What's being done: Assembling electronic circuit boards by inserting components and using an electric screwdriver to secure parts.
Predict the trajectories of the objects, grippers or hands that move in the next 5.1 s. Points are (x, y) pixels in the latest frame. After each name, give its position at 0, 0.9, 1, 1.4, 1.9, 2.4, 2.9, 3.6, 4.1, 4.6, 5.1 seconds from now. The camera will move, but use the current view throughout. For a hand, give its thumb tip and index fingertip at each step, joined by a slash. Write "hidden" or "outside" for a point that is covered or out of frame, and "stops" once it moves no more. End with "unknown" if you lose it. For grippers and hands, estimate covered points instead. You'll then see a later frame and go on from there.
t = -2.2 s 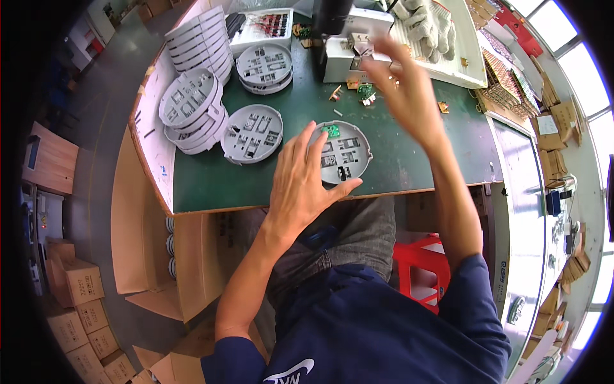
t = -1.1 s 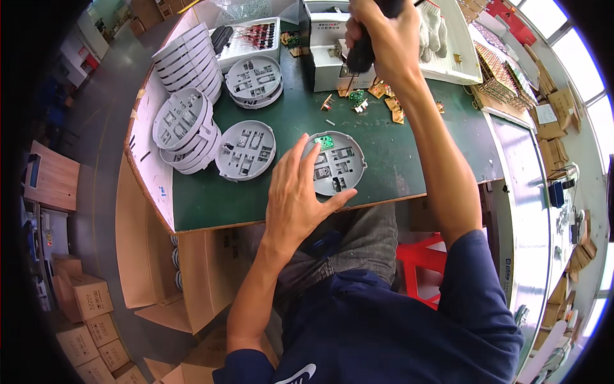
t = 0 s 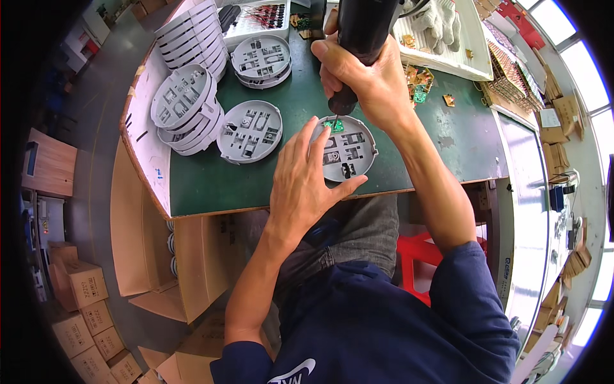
black electric screwdriver: (363, 40) outside stops
round gray plastic housing: (342, 149) (338, 149) (339, 149) (398, 134) (524, 201) (521, 203) (546, 240) stops
round gray plastic housing: (261, 56) (264, 59) (264, 59) (269, 58) (281, 60) (282, 70) (270, 54) (327, 147) (318, 139) (298, 139) (259, 215)
small green and tan circuit board: hidden hidden hidden hidden hidden hidden hidden (378, 119) (380, 120) (390, 115) (391, 114)
left hand: (361, 178)/(324, 128) (288, 66)/(255, 30) (291, 68)/(254, 35) (292, 67)/(254, 41) (281, 71)/(261, 47) (294, 91)/(259, 66) (290, 79)/(270, 30) (343, 177)/(313, 113) (325, 162)/(325, 113) (242, 129)/(310, 106) (195, 230)/(269, 177)
right hand: (309, 49)/(324, 40) (344, 128)/(352, 81) (336, 171)/(334, 124) (398, 139)/(402, 123) (534, 207)/(530, 200) (532, 207)/(536, 207) (399, 117)/(392, 98) (376, 122)/(378, 113) (383, 128)/(382, 112) (392, 126)/(394, 106) (391, 123)/(393, 108)

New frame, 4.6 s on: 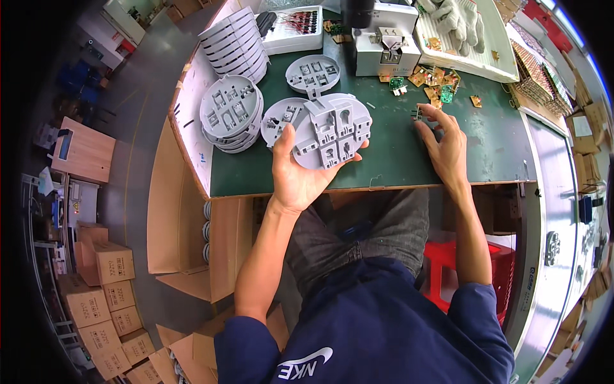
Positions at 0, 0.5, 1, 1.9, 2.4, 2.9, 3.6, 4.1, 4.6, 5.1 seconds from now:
round gray plastic housing: (330, 131) (292, 195) outside hidden hidden hidden hidden hidden hidden hidden
round gray plastic housing: (285, 122) (285, 122) (285, 122) (295, 119) (341, 128) (342, 124) (303, 137) (351, 139) stops
small green and tan circuit board: (418, 114) (421, 114) (424, 109) (421, 117) (420, 118) (421, 118) (422, 118) (403, 129) (389, 137) (375, 143)
left hand: (280, 119)/(342, 103) (232, 204)/(303, 164) outside (293, 146)/(300, 96) (345, 171)/(303, 128) (350, 152)/(343, 95) (255, 133)/(313, 106) (371, 153)/(354, 117) (371, 149)/(370, 135) (363, 157)/(359, 138)
right hand: (420, 125)/(421, 106) (421, 122)/(422, 108) (428, 114)/(426, 100) (421, 127)/(424, 112) (421, 129)/(424, 113) unknown

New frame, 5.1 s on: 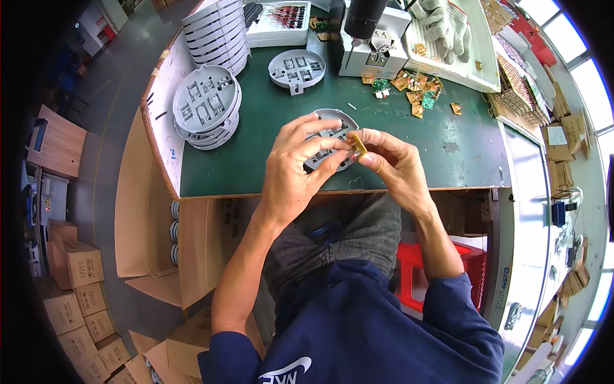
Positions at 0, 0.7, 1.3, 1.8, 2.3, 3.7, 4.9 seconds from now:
black electric screwdriver: (365, 18) (365, 18) (365, 18) (398, 19) (395, 14) (362, 38) (356, 29)
small green and tan circuit board: (356, 145) (317, 121) (320, 120) (321, 119) (322, 119) hidden (325, 118)
left hand: (343, 159)/(340, 139) (343, 168)/(306, 115) (345, 167)/(312, 123) stops
right hand: (359, 156)/(351, 134) (333, 126)/(320, 110) (391, 71)/(387, 58) outside outside (321, 18)/(321, 3) (315, 27)/(316, 21)

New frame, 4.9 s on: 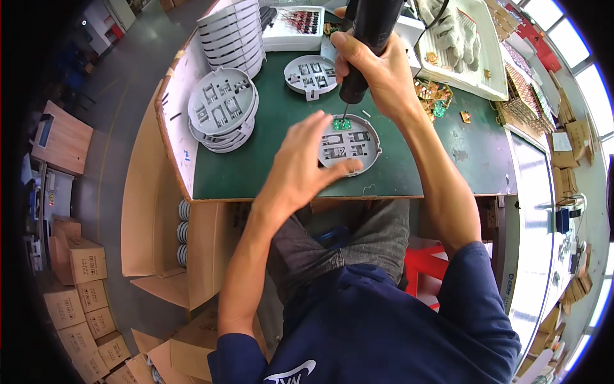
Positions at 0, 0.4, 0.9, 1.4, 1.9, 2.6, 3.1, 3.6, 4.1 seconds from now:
black electric screwdriver: (370, 36) (401, 12) outside stops
round gray plastic housing: (347, 144) (346, 146) (351, 144) (533, 216) (532, 279) stops
round gray plastic housing: (311, 75) (311, 73) (322, 86) (330, 105) (308, 129) (251, 185) outside hidden hidden
small green and tan circuit board: hidden hidden (443, 109) (443, 109) (441, 108) hidden hidden (417, 134) (418, 130)
left hand: (352, 159)/(325, 110) (330, 95)/(309, 53) (330, 108)/(308, 60) (339, 125)/(322, 80) (254, 107)/(325, 97) (189, 193)/(253, 142) outside (119, 276)/(104, 251) (237, 132)/(241, 63)
right hand: (335, 34)/(334, 27) (353, 29)/(348, 22) (358, 170)/(362, 141) (545, 218)/(542, 215) (430, 116)/(442, 119) (425, 110)/(419, 109) (431, 117)/(423, 111) (422, 129)/(419, 114) (419, 134)/(417, 121)

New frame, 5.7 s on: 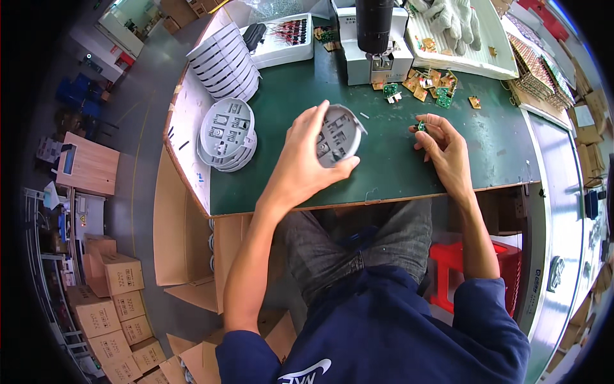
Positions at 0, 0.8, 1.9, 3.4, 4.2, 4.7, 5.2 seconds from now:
black electric screwdriver: (374, 23) (374, 23) (374, 23) (378, 9) (395, 28) (362, 46) (353, 50)
round gray plastic housing: (336, 136) (301, 151) (333, 159) (345, 151) (345, 152) (343, 153) (336, 157)
small green and tan circuit board: (421, 127) (424, 123) (363, 115) (342, 131) stops
left hand: (358, 165)/(326, 107) (276, 152)/(321, 113) (358, 164)/(321, 121) (368, 177)/(331, 134) stops
right hand: (420, 133)/(419, 119) (421, 133)/(419, 114) (368, 132)/(362, 110) outside (351, 16)/(353, 20) (308, 56)/(314, 33) (301, 63)/(317, 58)

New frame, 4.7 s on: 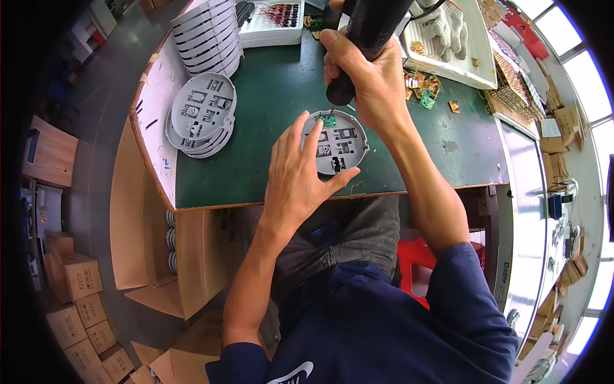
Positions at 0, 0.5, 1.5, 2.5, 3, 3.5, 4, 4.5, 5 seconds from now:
black electric screwdriver: (366, 36) (354, 39) (368, 5) stops
round gray plastic housing: (335, 142) (332, 145) (323, 153) (525, 200) (526, 217) (526, 217) (526, 217) hidden hidden
round gray plastic housing: (203, 106) (203, 106) (209, 100) (317, 137) (305, 136) (264, 139) (272, 149) outside hidden
small green and tan circuit board: hidden hidden hidden (446, 89) (434, 88) (424, 111) (434, 114) (423, 135) hidden
right hand: (322, 33)/(327, 13) (310, 40)/(323, 39) (332, 138)/(342, 97) (528, 178)/(537, 175) (425, 91)/(431, 80) (431, 119)/(437, 104) (431, 115)/(435, 104) (440, 115)/(438, 106) (432, 116)/(433, 106)

